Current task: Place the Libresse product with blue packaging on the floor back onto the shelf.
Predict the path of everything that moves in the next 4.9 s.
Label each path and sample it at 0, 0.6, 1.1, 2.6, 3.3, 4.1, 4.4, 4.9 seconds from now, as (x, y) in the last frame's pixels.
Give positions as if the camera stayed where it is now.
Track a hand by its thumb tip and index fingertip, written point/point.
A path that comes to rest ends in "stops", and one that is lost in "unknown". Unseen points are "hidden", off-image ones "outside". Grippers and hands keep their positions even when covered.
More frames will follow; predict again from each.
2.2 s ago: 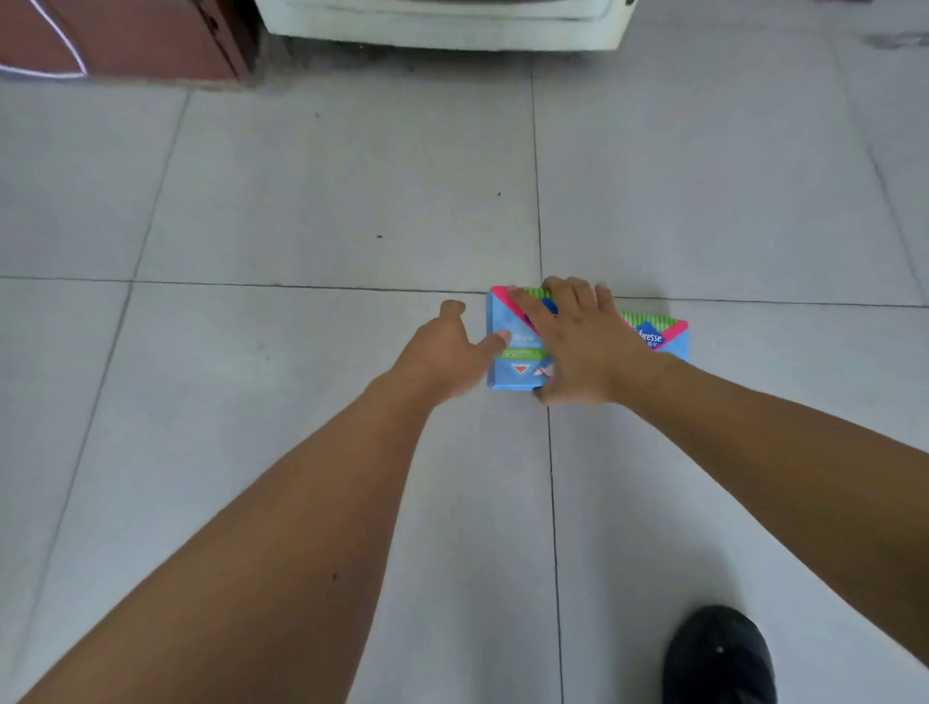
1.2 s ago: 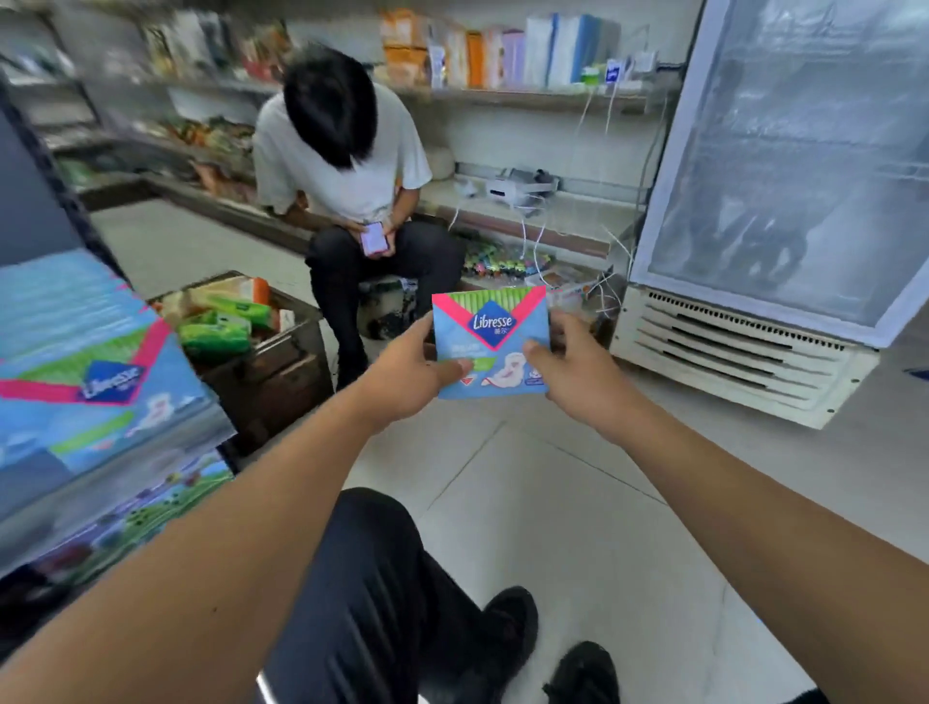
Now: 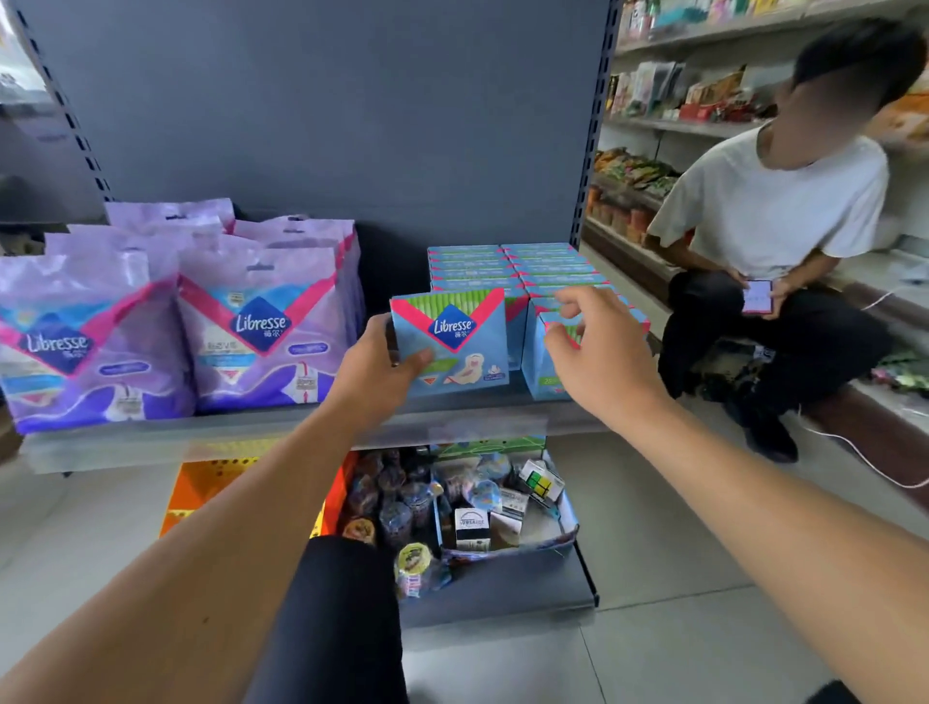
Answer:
blue Libresse pad pack: (451, 341) (489, 343) (534, 309) stops
blue Libresse pad pack: outside outside outside outside outside outside outside (621, 377)
left hand: (429, 350)/(404, 325) (459, 357)/(440, 328) (464, 327)/(440, 282) outside outside outside outside (576, 375)/(558, 324)
right hand: (555, 326)/(554, 300) (567, 329)/(568, 297) (580, 347)/(576, 311) outside outside outside outside (665, 380)/(676, 352)

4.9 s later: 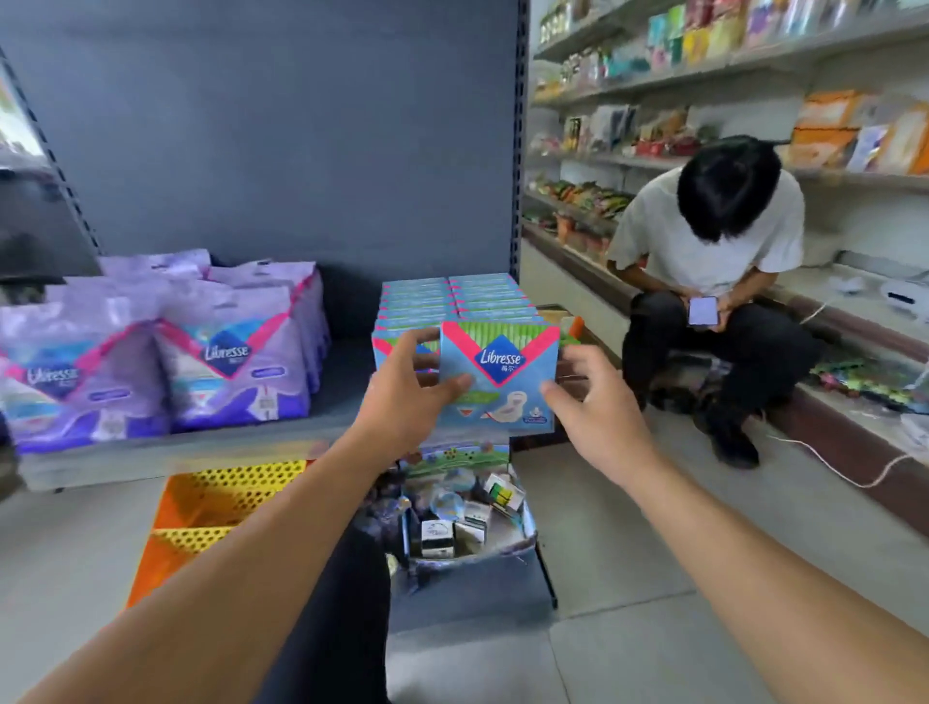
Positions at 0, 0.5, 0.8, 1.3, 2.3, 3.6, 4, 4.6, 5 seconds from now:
blue Libresse pad pack: (499, 377) (392, 372) (410, 371) (418, 370) (421, 375) (417, 380) (417, 380) (444, 377) (444, 377)
left hand: (470, 379)/(450, 338) (368, 382)/(347, 355) (385, 378)/(365, 352) (395, 380)/(370, 360) (424, 380)/(390, 369) (420, 393)/(382, 378) (415, 390)/(361, 360) (164, 346)/(120, 309) (90, 390)/outside
right hand: (545, 380)/(552, 356) (509, 350)/(509, 331) (514, 357)/(550, 319) (504, 363)/(532, 348) (504, 369)/(529, 339) (510, 380)/(530, 354) (516, 376)/(543, 341) (254, 360)/(299, 285) (199, 379)/(290, 299)

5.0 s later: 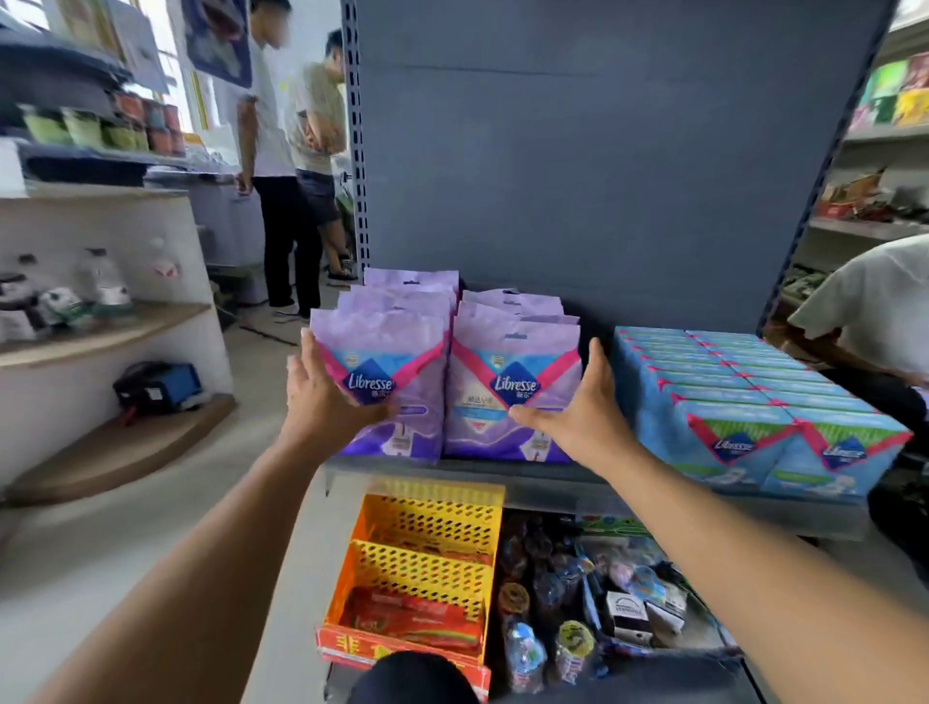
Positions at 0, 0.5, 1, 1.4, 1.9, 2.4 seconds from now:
left hand: (404, 405)/(311, 330) (389, 420)/(338, 369) (382, 418)/(341, 370) (388, 407)/(345, 371) (385, 389)/(372, 368) (373, 389)/(362, 368)
right hand: (510, 413)/(596, 342) (507, 414)/(567, 364) (509, 412)/(559, 368) (508, 411)/(554, 373) (512, 412)/(557, 376) (511, 411)/(559, 378)

